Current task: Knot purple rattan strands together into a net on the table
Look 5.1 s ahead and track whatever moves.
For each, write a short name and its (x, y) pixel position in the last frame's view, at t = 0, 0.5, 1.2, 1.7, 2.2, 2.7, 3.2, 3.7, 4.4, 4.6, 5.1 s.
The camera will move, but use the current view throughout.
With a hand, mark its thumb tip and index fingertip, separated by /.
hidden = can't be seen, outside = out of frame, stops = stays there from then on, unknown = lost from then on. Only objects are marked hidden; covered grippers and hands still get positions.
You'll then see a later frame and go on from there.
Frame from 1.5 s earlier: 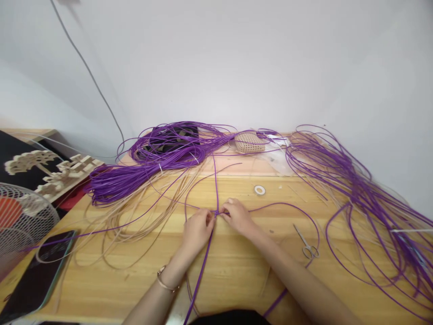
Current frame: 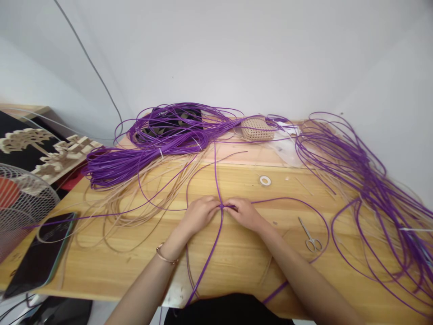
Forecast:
knotted purple rattan strands: (222, 206) (223, 203) (224, 204) (224, 203) (224, 201) (224, 202) (227, 201) (227, 196) (223, 190) stops
loose zip-tied bundle of purple and tan rattan: (370, 185) (370, 185) (370, 185) (370, 185) (370, 185) (370, 185) (370, 185) (370, 185) (370, 185) (370, 185) (381, 195)
left hand: (219, 208)/(222, 207) (220, 206)/(224, 203) (227, 209)/(229, 209) (227, 211)/(226, 207) (229, 201)/(226, 204) (229, 205)/(224, 206) (223, 204)/(225, 208) (231, 199)/(227, 202) (224, 189)/(219, 192) (222, 189)/(218, 193) (222, 186)/(218, 186)
right hand: (224, 208)/(221, 210) (224, 203)/(222, 206) (222, 202)/(226, 204) (223, 196)/(225, 197) (222, 195)/(224, 196) (223, 196)/(224, 198) (223, 195)/(226, 196) (227, 190)/(225, 194) (373, 215)/(365, 213) (406, 224)/(400, 223) (412, 228)/(398, 223)

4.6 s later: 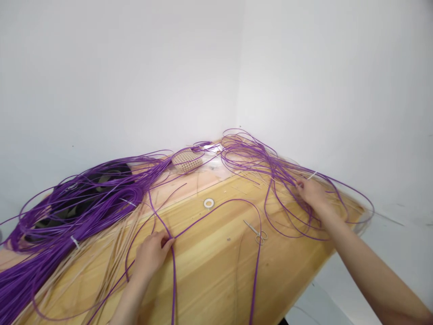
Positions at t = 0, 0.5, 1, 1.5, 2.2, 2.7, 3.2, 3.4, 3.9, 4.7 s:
knotted purple rattan strands: (172, 239) (170, 242) (171, 251) stops
left hand: (172, 238)/(169, 244) (169, 235)/(166, 237) (268, 185)/(269, 186) (279, 184)/(277, 187) (278, 183)/(276, 185) (276, 183)/(275, 186) (267, 184)/(268, 188) (264, 184)/(266, 187) (266, 184)/(267, 186) (274, 185)/(273, 187)
right hand: (297, 184)/(296, 184) (301, 184)/(296, 184) (288, 187)/(287, 185) (285, 190)/(281, 186) (283, 189)/(276, 183) stops

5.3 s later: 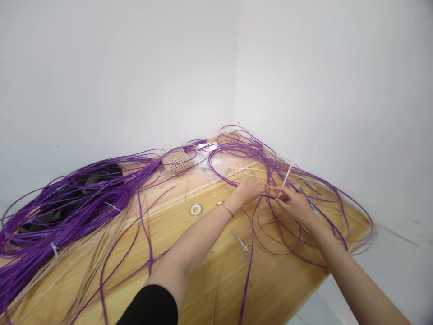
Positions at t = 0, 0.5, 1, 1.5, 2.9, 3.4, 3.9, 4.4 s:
single purple rattan strand: (262, 195) (237, 185) (209, 153) (168, 155) (157, 166) (98, 161) (71, 173) (63, 184)
left hand: (260, 188)/(259, 190) (235, 172)/(235, 174) (207, 153)/(210, 152) (167, 153)/(166, 152) (156, 165)/(152, 163) (93, 159)/(84, 160) (61, 171)/(49, 173) (62, 182)/(51, 186)
right hand: (276, 198)/(271, 190) (277, 198)/(273, 191) (282, 196)/(280, 191) (289, 188)/(287, 184) (286, 202)/(286, 206) (284, 198)/(285, 201) (286, 198)/(288, 204) (279, 196)/(280, 201)

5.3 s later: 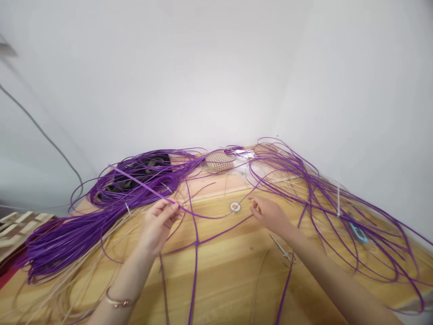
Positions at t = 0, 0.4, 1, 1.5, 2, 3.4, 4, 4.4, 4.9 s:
single purple rattan strand: (196, 215) (202, 246) (193, 252) (205, 252) (206, 255) (211, 238) (207, 239) (207, 239) (212, 248)
beige woven basket: (219, 162) (219, 162) (214, 162) (221, 168) (218, 165) (195, 190) (188, 189) (187, 190) (184, 197)
left hand: (181, 206)/(176, 203) (180, 234)/(181, 239) (182, 237)/(185, 247) (183, 234)/(185, 243) (183, 236)/(185, 243) (162, 206)/(180, 192) (153, 212)/(172, 195) (155, 211)/(172, 194) (164, 215)/(177, 196)
right hand: (254, 208)/(249, 200) (217, 175)/(218, 172) (213, 168)/(216, 156) (226, 160)/(231, 160) (224, 154)/(228, 153) (215, 207)/(215, 214) (202, 220)/(202, 223) (209, 228)/(210, 231) (211, 216)/(215, 220)

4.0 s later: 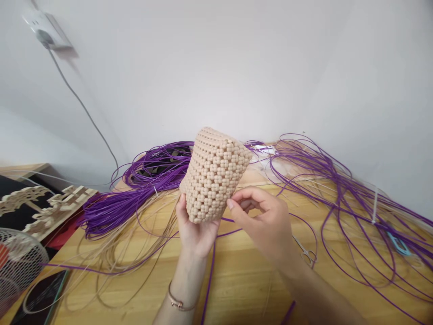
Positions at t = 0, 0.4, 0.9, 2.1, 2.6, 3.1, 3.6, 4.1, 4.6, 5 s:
single purple rattan strand: (230, 221) (229, 222) (234, 231) (231, 220) (192, 221) (202, 229) (223, 255) (236, 281) (270, 270) (264, 253)
beige woven basket: (213, 176) (212, 177) (208, 183) (253, 163) (237, 148) (244, 150) stops
left hand: (184, 191)/(200, 179) (185, 192)/(199, 179) (191, 196)/(203, 181) (211, 193)/(208, 196) (200, 212)/(196, 217) (194, 206)/(197, 218) (213, 216)/(215, 222) (236, 255)/(242, 263) (208, 256)/(210, 248) (211, 247)/(211, 242)
right hand: (231, 201)/(230, 204) (237, 209)/(238, 211) (243, 196)/(246, 200) (267, 137)/(268, 137) (244, 128)/(247, 127) (259, 136)/(260, 138) (228, 209)/(231, 208) (230, 250)/(233, 245) (247, 238)/(250, 238) (246, 213)/(246, 214)

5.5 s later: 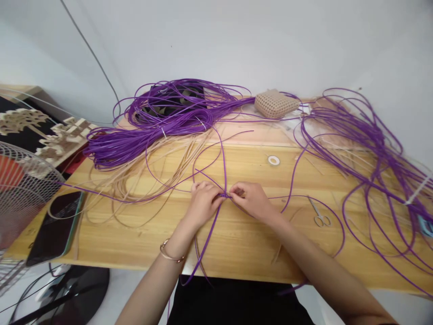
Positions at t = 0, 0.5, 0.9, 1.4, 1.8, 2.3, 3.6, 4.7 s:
single purple rattan strand: (233, 196) (231, 194) (231, 197) (232, 200) (234, 203) (233, 205) (236, 184) (228, 196)
left hand: (224, 197)/(224, 196) (224, 197)/(225, 193) (224, 199)/(225, 196) (226, 202)/(227, 200) (227, 203)/(227, 201) (227, 204)/(227, 201) (225, 194)/(227, 192) (225, 209)/(225, 201)
right hand: (231, 194)/(230, 197) (231, 194)/(225, 196) (231, 194)/(225, 196) (233, 196)/(226, 199) (233, 197)/(227, 189) (232, 202)/(227, 194) (238, 188)/(233, 185) (228, 202)/(230, 206)

